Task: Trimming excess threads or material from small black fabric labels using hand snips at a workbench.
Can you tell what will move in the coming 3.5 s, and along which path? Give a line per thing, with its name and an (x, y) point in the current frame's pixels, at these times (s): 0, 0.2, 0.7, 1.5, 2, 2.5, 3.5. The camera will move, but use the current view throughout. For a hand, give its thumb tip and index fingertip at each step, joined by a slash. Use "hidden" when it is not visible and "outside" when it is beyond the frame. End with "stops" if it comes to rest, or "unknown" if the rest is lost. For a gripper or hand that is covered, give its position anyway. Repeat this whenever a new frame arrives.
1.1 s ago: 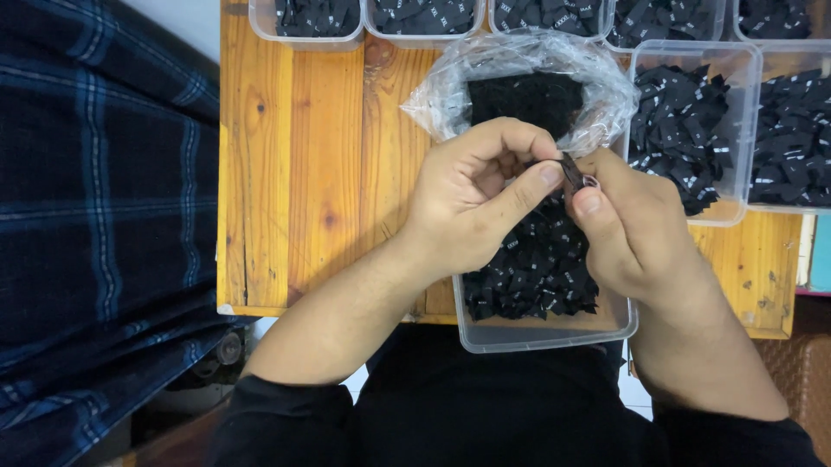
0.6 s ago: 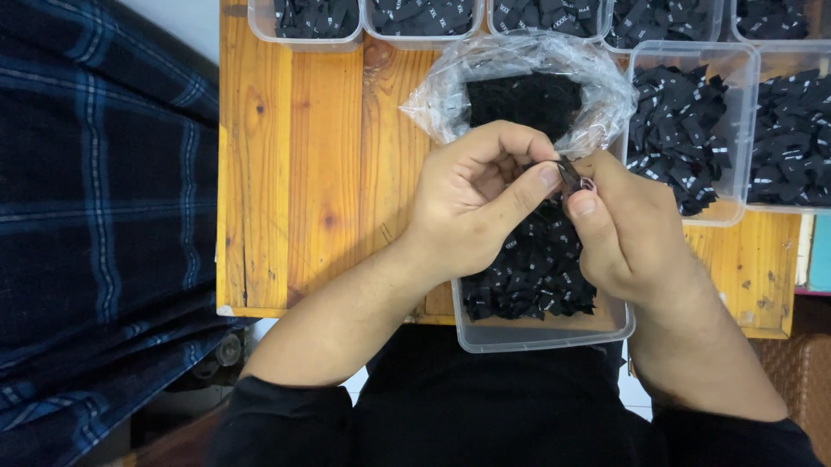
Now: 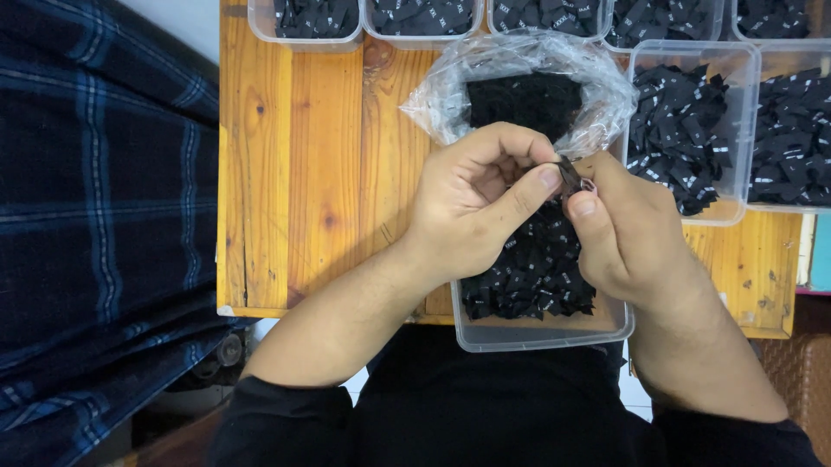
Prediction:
pink-handled thread snips: (576, 182) (577, 182) (577, 180) (642, 182) (642, 175) (673, 164) (675, 150)
small black fabric label: (554, 165) (555, 165) (556, 165) (559, 176) (539, 139) (513, 130) (260, 15)
left hand: (554, 175)/(555, 166) (554, 174)/(557, 167) (555, 174)/(555, 168) (570, 187)/(567, 174) (542, 155)/(565, 136) (505, 138)/(537, 97) outside
right hand: (583, 196)/(572, 194) (582, 195)/(571, 194) (581, 193)/(572, 194) (583, 176)/(587, 169) (586, 169)/(589, 162) (613, 155)/(615, 146) (620, 133)/(622, 124)

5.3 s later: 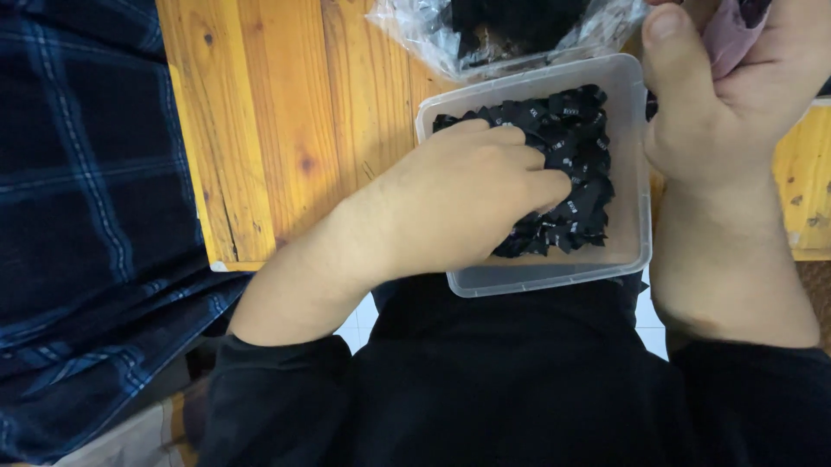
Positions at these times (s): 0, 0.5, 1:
pink-handled thread snips: (735, 30) (664, 79) (676, 78)
small black fabric label: hidden (539, 110) (571, 83)
left hand: (496, 194)/(531, 210) (535, 113)/(530, 108) (540, 76)/(522, 58)
right hand: (664, 14)/outside (584, 109)/(579, 60) (593, 85)/(600, 78)

